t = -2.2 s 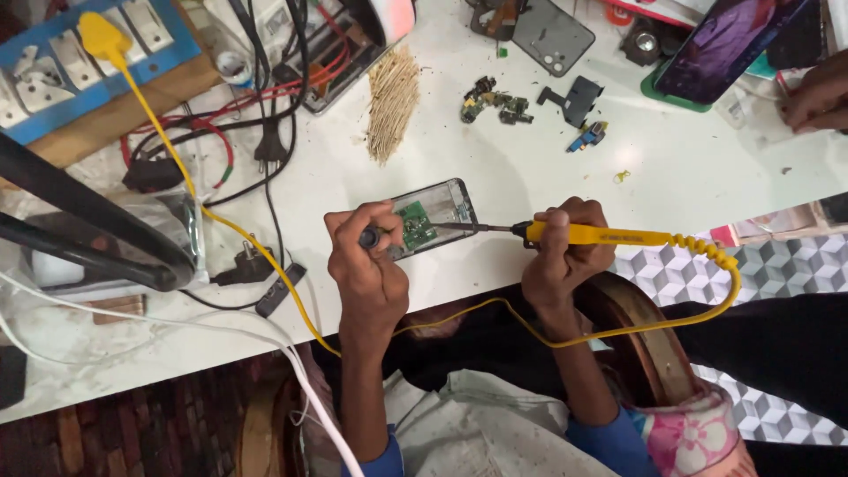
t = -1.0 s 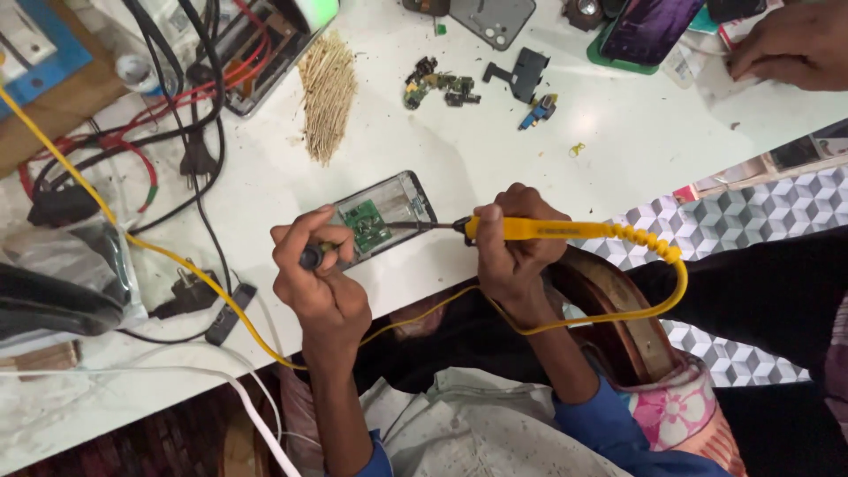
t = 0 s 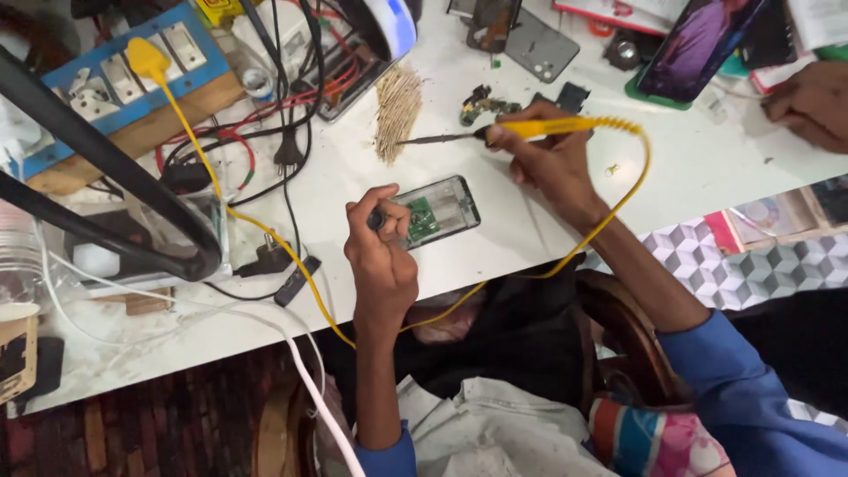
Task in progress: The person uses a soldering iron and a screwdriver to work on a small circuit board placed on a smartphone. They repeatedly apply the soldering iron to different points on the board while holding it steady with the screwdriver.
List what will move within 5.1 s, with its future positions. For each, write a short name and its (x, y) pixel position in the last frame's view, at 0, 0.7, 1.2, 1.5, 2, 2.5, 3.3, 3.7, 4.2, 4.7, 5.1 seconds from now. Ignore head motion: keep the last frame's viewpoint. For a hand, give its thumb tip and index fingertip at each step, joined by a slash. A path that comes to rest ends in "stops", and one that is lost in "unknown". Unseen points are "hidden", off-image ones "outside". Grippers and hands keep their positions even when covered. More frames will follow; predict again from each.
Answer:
yellow soldering iron: (519, 130) (510, 157) (514, 160) (515, 152) (580, 161) (566, 208) (553, 207) (543, 200) (509, 187) (479, 188) (475, 192)
black and green screwdriver: (380, 219) (381, 229) (380, 230) (371, 230) (368, 227) (376, 230) (380, 222) (384, 218) (370, 232) (386, 227) (386, 227)
left hand: (389, 228)/(389, 190) (391, 226)/(392, 202) (388, 226)/(390, 203) (382, 228)/(377, 203) (375, 227)/(371, 202) (382, 242)/(382, 209) (387, 218)/(387, 195) (389, 213)/(394, 189) (376, 289)/(395, 255) (374, 283)/(390, 243) (500, 210)/(479, 151)
right hand: (498, 131)/(503, 130) (494, 150)/(507, 157) (493, 156)/(511, 162) (497, 154)/(506, 144) (571, 154)/(558, 145) (564, 191)/(557, 209) (542, 188)/(532, 203) (523, 174)/(521, 194) (474, 185)/(477, 195) (458, 197)/(459, 192) (440, 216)/(454, 203)

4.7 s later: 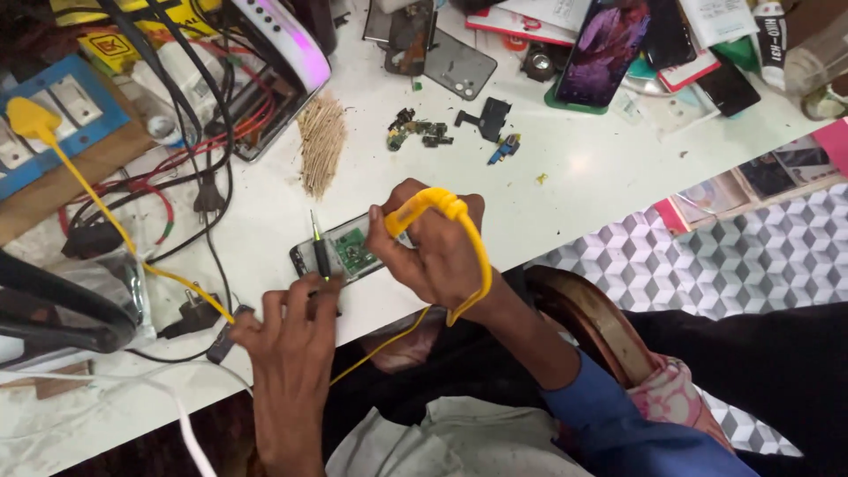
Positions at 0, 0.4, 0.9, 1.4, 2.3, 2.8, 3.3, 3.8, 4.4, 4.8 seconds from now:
yellow soldering iron: (404, 216) (394, 224) (398, 191) (374, 203) (436, 250) (487, 215) (461, 225) (443, 150) (444, 164) (443, 215)
left hand: (318, 320)/(330, 276) (413, 244)/(388, 185) (409, 199)/(407, 167) (382, 213)/(393, 183) (478, 254)/(500, 234) (506, 300)/(527, 310) (500, 272)/(515, 233) (382, 295)/(322, 288) (326, 292)/(314, 304) (365, 279)/(343, 260)
right hand: (384, 228)/(383, 223) (365, 250)/(379, 235) (511, 164)/(548, 101) (570, 149)/(594, 112) (504, 239)/(523, 182) (488, 223)/(476, 186) (457, 246)/(471, 202) (439, 147)/(433, 140) (437, 157)/(439, 162) (428, 222)/(434, 196)

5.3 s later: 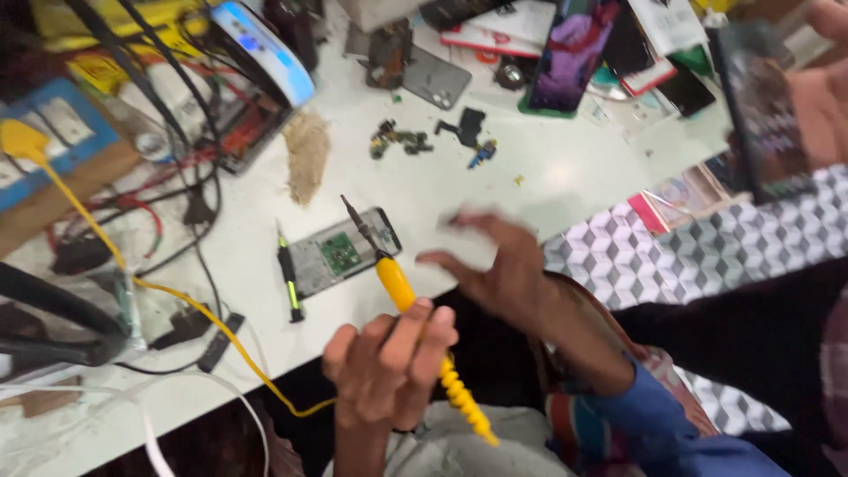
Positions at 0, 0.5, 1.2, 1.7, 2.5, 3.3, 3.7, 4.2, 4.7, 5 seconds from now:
yellow soldering iron: (400, 291) (367, 306) (368, 305) (359, 315) (391, 300) (435, 275) (432, 183) (433, 176) (436, 178) (478, 167)
black and green screwdriver: (288, 270) (288, 270) (288, 270) (288, 270) (288, 270) (288, 270) (288, 270) (289, 266) (326, 275) (291, 277)
left hand: (438, 319)/(441, 312) (412, 331)/(412, 334) (412, 336)/(406, 338) (411, 349)/(398, 351) (425, 331)/(433, 322) (448, 302)/(467, 273) (368, 285)/(306, 275) (310, 295)/(277, 284) (318, 288)/(296, 286) (277, 293)/(260, 290)
right hand: (427, 267)/(442, 228) (530, 154)/(559, 112) (536, 163)/(558, 135) (536, 158)/(580, 102) (446, 243)/(477, 210) (431, 290)/(457, 261) (429, 169)/(422, 173) (434, 161)/(426, 171) (432, 186)/(429, 160) (479, 163)/(466, 164)

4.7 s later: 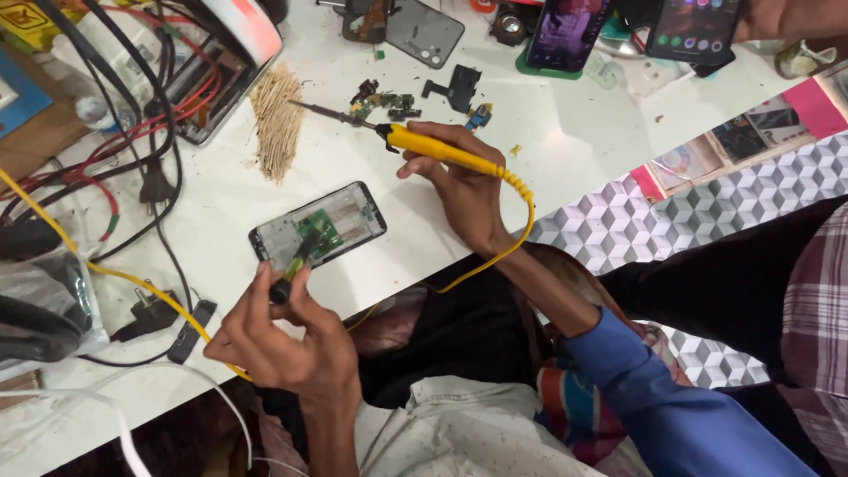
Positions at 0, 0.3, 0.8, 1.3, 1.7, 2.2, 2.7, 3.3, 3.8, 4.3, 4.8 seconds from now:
yellow soldering iron: (424, 146) (470, 133) (456, 195) (456, 184) (453, 190) (453, 186) (433, 175) (383, 171) (446, 157) (417, 133) (418, 134)
black and green screwdriver: (299, 258) (261, 263) (258, 251) (261, 246) (268, 245) (268, 245) (277, 242) (275, 237) (269, 243) (268, 255) (265, 252)
left hand: (294, 271)/(269, 270) (245, 280)/(227, 275) (243, 254)/(234, 237) (242, 246)/(238, 224) (254, 245)/(244, 218) (261, 244)/(246, 215) (271, 243)/(254, 209) (274, 240)/(244, 195) (277, 253)/(229, 201) (274, 268)/(214, 216) (261, 254)/(210, 217)
right hand: (419, 154)/(416, 125) (471, 128)/(457, 129) (451, 187)/(449, 183) (450, 176)/(448, 173) (448, 180)/(443, 178) (452, 176)/(447, 177) (417, 162)/(423, 168) (329, 181)/(376, 187) (429, 136)/(435, 149) (400, 136)/(406, 135) (407, 131)/(400, 124)

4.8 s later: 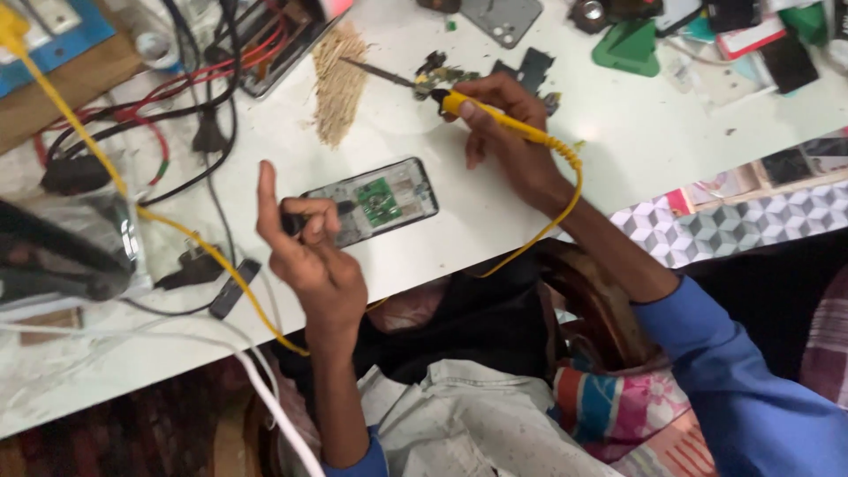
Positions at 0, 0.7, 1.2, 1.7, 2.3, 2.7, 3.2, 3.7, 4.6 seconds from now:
yellow soldering iron: (480, 114) (478, 126) (510, 128) (541, 187) (530, 195) (554, 190) (546, 200) (540, 197) (516, 193)
left hand: (308, 218)/(266, 174) (314, 225)/(265, 172) (313, 231)/(258, 173) (318, 244)/(263, 187) (326, 257)/(269, 196) (322, 253)/(264, 192) (318, 250)/(261, 188) (324, 245)/(265, 182) (332, 212)/(302, 160)
right hand: (469, 110)/(462, 101) (458, 116)/(455, 130) (483, 136)/(491, 105) (536, 166)/(527, 185) (521, 175)/(513, 193) (554, 169)/(554, 175) (555, 179)/(539, 189) (543, 171)/(529, 181) (507, 154)/(517, 181)

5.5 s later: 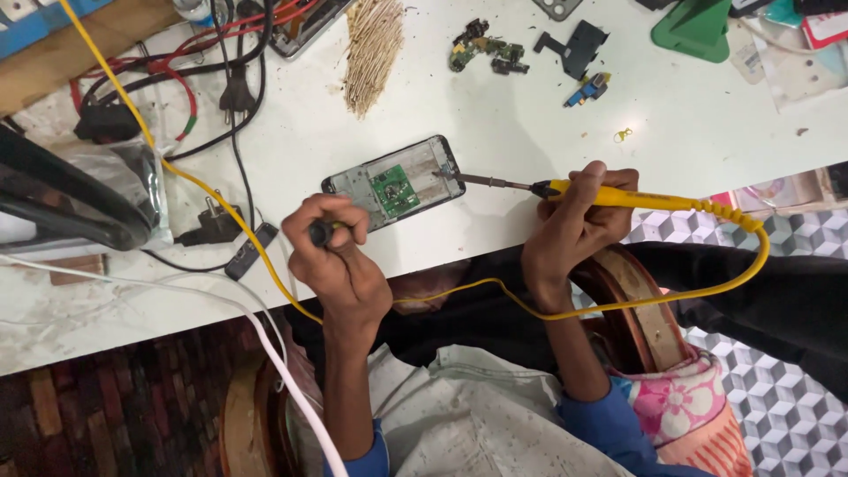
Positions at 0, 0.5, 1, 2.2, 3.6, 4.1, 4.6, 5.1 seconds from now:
yellow soldering iron: (586, 193) (590, 194) (539, 68) (611, 121) (638, 139) (625, 148) stops
black and green screwdriver: (333, 228) (356, 214) (363, 195) (340, 193) (358, 209) (352, 223) (387, 251) (354, 244)
left hand: (331, 219)/(337, 204) (354, 212)/(364, 193) (369, 194)/(375, 172) (347, 185)/(354, 165) (363, 211)/(364, 189) (356, 206)/(360, 198) (394, 237)/(391, 232) (354, 234)/(358, 224)
right hand: (599, 165)/(579, 185) (612, 165)/(594, 186) (512, 64)/(513, 67) (613, 120)/(597, 97) (654, 136)/(614, 140) (641, 130)/(608, 146) (639, 132)/(606, 144) (636, 129)/(608, 138)

